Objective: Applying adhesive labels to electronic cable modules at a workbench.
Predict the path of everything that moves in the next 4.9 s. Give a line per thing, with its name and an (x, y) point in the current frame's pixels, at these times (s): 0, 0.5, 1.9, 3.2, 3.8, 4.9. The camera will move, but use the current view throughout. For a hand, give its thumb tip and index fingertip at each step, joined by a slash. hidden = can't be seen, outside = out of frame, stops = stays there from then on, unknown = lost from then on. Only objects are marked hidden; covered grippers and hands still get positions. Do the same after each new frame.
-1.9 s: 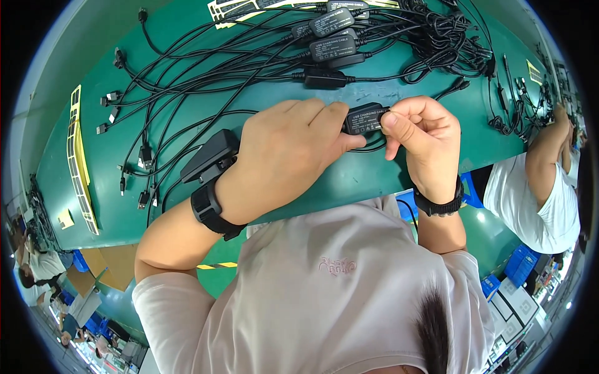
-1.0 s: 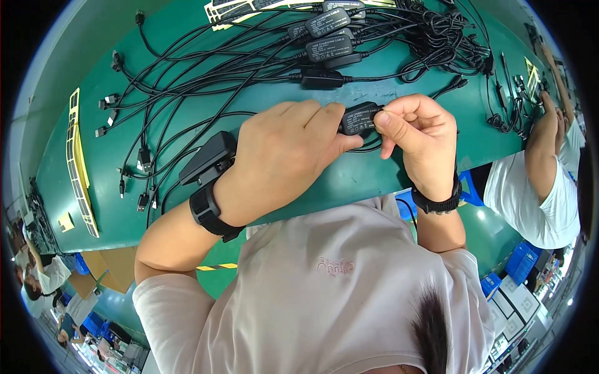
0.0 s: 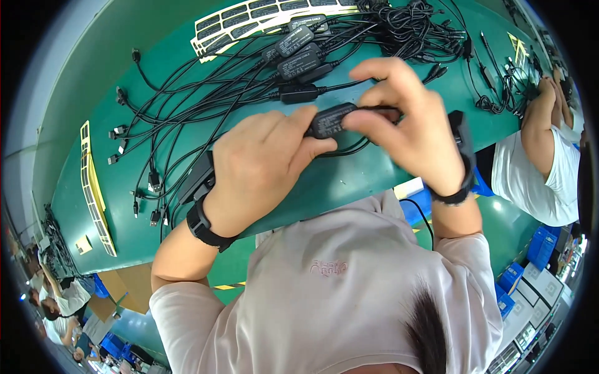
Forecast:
black USB cable with inline module: (332, 120) (380, 5) (283, 32) stops
black USB cable with inline module: hidden (288, 158) (288, 158) (288, 158) (308, 132) (304, 134)
yellow backing strip: hidden (137, 159) (275, 179) hidden hidden hidden
black adhesive label: hidden hidden (289, 135) hidden (316, 125) (307, 136)
left hand: (321, 143)/(307, 112) (149, 104)/(141, 98) (286, 109)/(292, 117) (227, 175)/(222, 138) (301, 154)/(293, 130) (299, 154)/(288, 135)
right hand: (358, 114)/(363, 80) (478, 23)/(482, 14) (313, 127)/(300, 117) (459, 185)/(474, 204) (329, 119)/(334, 118) (315, 128)/(320, 126)

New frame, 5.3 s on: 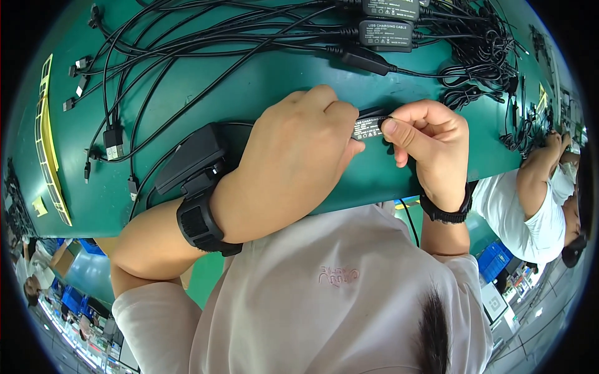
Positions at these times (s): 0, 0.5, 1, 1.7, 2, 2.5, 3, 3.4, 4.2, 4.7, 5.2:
black USB cable with inline module: (367, 126) (367, 126) (368, 125) (370, 126) (368, 126) (451, 132) outside (430, 14) (427, 12) (426, 23) (381, 34)
large bundle of black cables: (385, 34) (385, 34) (385, 34) (385, 34) (385, 34) (385, 34) (385, 34) (387, 28) (409, 66) (406, 75) (350, 103)
black adhesive label: (368, 128) (367, 128) (368, 127) (368, 128) (367, 127) (451, 131) outside (431, 14) (427, 12) (426, 23) hidden
left hand: (350, 147)/(345, 116) (350, 146)/(347, 116) (350, 146)/(348, 119) (348, 149)/(341, 131) (348, 148)/(343, 127) (290, 176)/(291, 147) (218, 36)/outside (245, 78)/outside (252, 62)/(242, 32) (291, 70)/outside (235, 94)/(260, 46)
right hand: (383, 123)/(389, 122) (384, 124)/(389, 123) (381, 125)/(388, 125) (397, 111)/(416, 110) (395, 115)/(409, 105) (485, 138)/(498, 134) (481, 57)/(494, 18) (479, 118)/(477, 19) (503, 101)/(480, 49) (488, 119)/(469, 59) (441, 177)/(462, 85)

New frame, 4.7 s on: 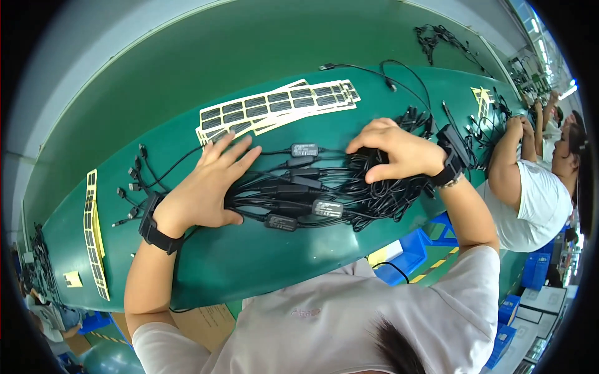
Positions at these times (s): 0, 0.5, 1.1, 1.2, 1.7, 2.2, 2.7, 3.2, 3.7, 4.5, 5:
black USB cable with inline module: (304, 150) (289, 167) (294, 173) (292, 172) hidden hidden hidden hidden hidden hidden hidden
large bundle of black cables: (296, 192) (287, 215) (294, 213) (293, 212) (272, 185) outside outside outside (238, 12) (206, 28) (206, 28)
left hand: (241, 208)/(252, 162) (220, 223)/(224, 198) (220, 237)/(221, 220) (220, 238)/(219, 222) (233, 126)/(230, 109) unknown
right hand: (370, 184)/(352, 148) (363, 241)/(328, 179) (358, 214)/(318, 164) (359, 210)/(319, 157) (295, 228)/(272, 171) (190, 7)/outside unknown

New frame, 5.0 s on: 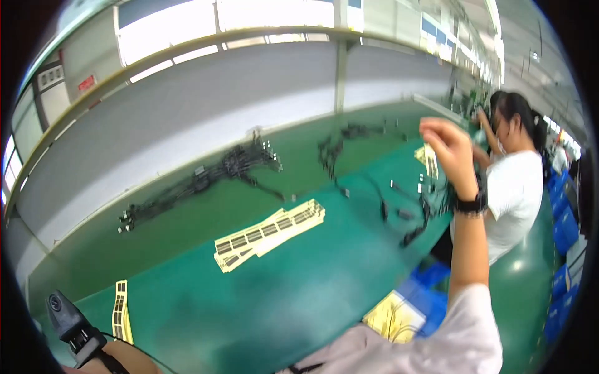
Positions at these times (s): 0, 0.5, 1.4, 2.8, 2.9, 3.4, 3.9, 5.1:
small bunch of black cables: (344, 138) (344, 138) (345, 107) hidden hidden (266, 271) (274, 276) (274, 276)
black USB cable with inline module: hidden hidden hidden (317, 147) (317, 147) (317, 147) (326, 144) (254, 204)
right hand: (429, 127)/(427, 115) (366, 142)/(353, 127) (338, 83)/(339, 79) unknown

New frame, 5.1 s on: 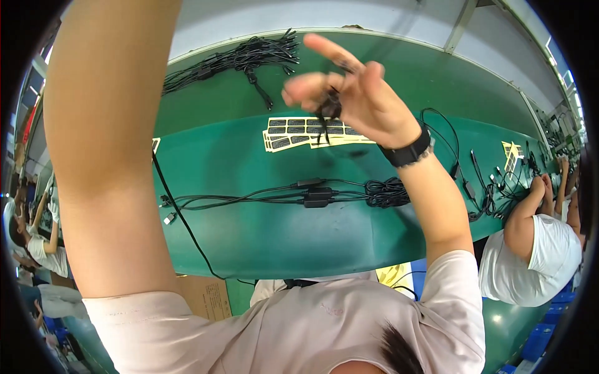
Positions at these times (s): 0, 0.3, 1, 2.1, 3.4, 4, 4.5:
black USB cable with inline module: (332, 98) (363, 104) (313, 184) stops
black USB cable with inline module: (455, 170) (454, 171) (453, 173) (464, 151) (326, 194) stops
black USB cable with inline module: (469, 189) (469, 189) (469, 189) (469, 189) (450, 172) (400, 141) (321, 151)
right hand: (371, 56)/(315, 50) (442, 135)/(426, 160) (462, 138)/(468, 135) (470, 137)/(458, 116) (440, 128)/(445, 128) (419, 130)/(411, 110) (405, 150)/(399, 136)

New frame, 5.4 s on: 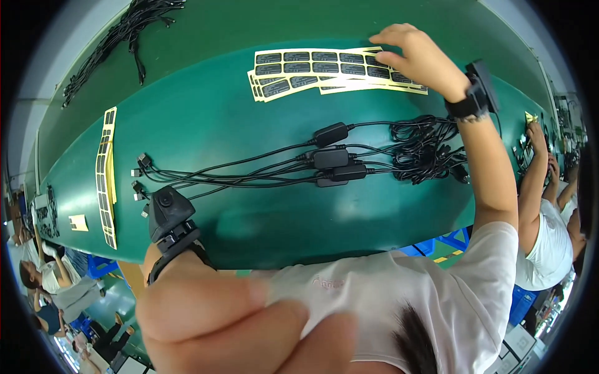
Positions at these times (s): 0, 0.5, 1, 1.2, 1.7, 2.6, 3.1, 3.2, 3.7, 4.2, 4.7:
yellow sheet of black labels: (332, 64) (341, 66) (339, 72) (342, 71) (354, 80) (367, 95) (365, 95) (353, 93) (336, 94) (337, 104) (272, 159)
black adhesive label: hidden hidden hidden hidden (370, 70) hidden hidden hidden (350, 77) (351, 83) (327, 68)
left hand: outside/(411, 353) (305, 59)/(306, 30) (310, 79)/(306, 58) (316, 71)/(309, 53) (368, 74)/(376, 40) (368, 71)/(358, 75) (364, 65)/(357, 67) (361, 61)/(352, 68) (345, 59)/(311, 76) (354, 51)/(325, 82) (288, 121)/(293, 107)
right hand: (381, 57)/(376, 40) (373, 71)/(369, 52) (375, 80)/(371, 59) (381, 70)/(379, 50) (379, 71)/(386, 50) (381, 74)/(381, 55) (383, 66)/(383, 58) (378, 71)/(380, 60) (371, 80)/(371, 57) (372, 90)/(373, 76) (361, 121)/(345, 74)

